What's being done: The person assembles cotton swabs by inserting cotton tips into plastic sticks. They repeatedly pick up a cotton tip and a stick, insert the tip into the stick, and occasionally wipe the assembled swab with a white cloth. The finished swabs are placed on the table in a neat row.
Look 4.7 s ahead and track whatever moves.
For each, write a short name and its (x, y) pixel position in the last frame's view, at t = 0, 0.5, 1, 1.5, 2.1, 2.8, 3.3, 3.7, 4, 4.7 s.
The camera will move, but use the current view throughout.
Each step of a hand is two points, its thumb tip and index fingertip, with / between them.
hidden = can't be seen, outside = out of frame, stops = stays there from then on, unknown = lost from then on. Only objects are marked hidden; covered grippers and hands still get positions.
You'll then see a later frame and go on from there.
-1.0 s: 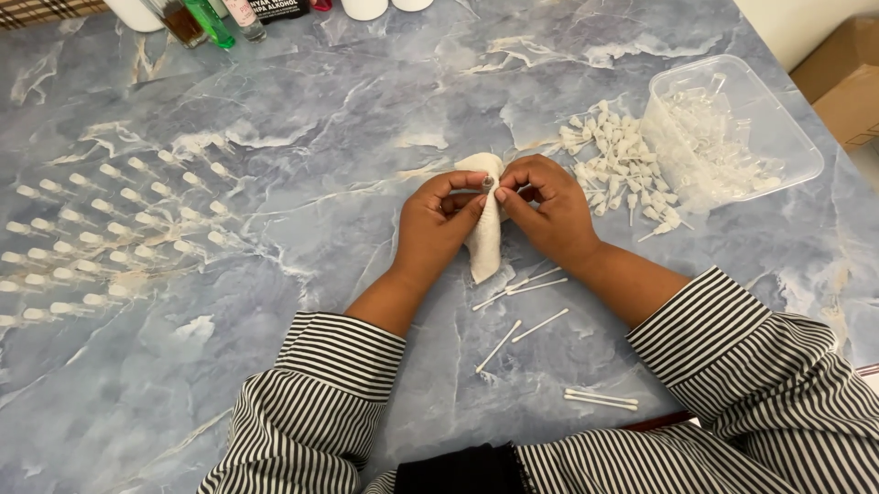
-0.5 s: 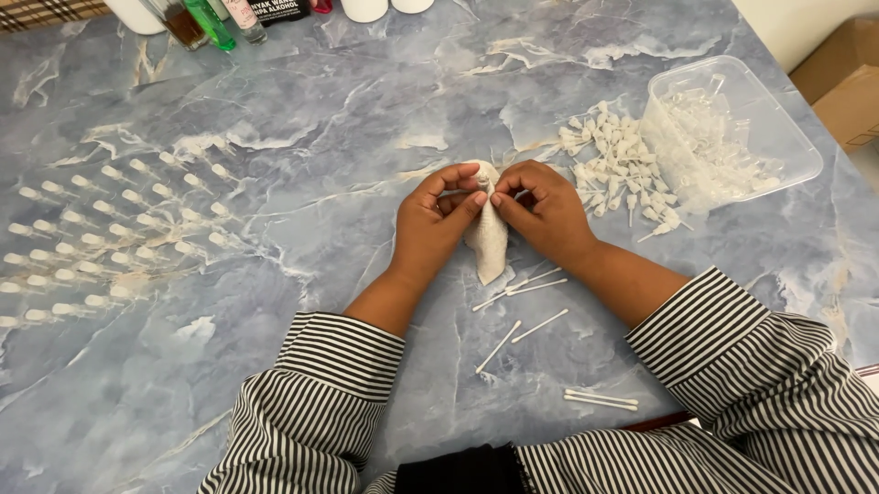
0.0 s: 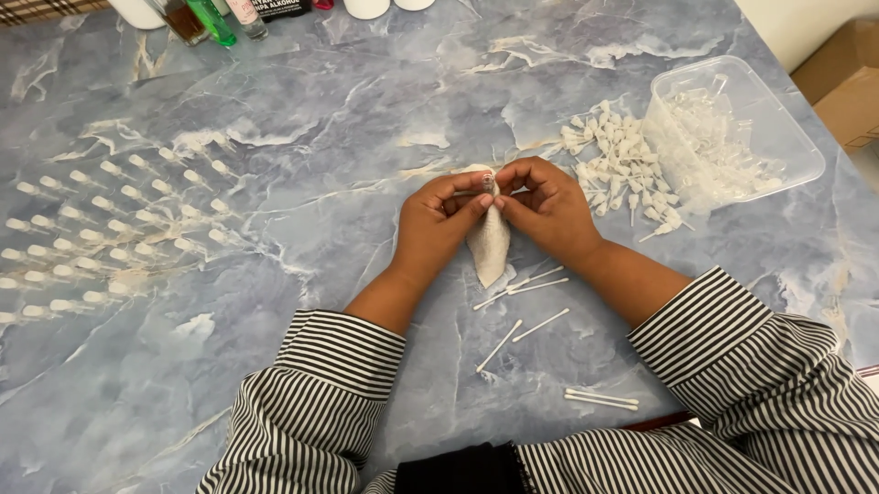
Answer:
white cloth: (489, 228) (489, 221) (493, 220) (489, 223) (490, 222) (489, 219) (497, 216) (501, 215) (502, 215) (499, 205)

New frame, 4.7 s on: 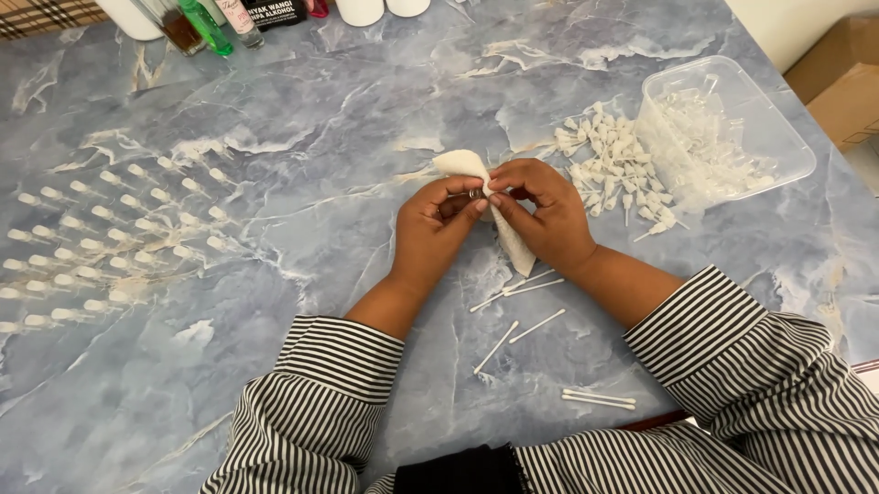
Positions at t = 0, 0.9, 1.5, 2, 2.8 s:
white cloth: (494, 209) (494, 216) (492, 210) (447, 336) (463, 357)
left hand: (484, 202)/(478, 181) (476, 193)/(475, 174) (463, 191)/(463, 169) (467, 193)/(465, 168) (472, 196)/(473, 174)
right hand: (493, 195)/(494, 184) (495, 186)/(495, 174) (496, 184)/(494, 171) (449, 331)/(440, 318) (522, 298)/(516, 286)

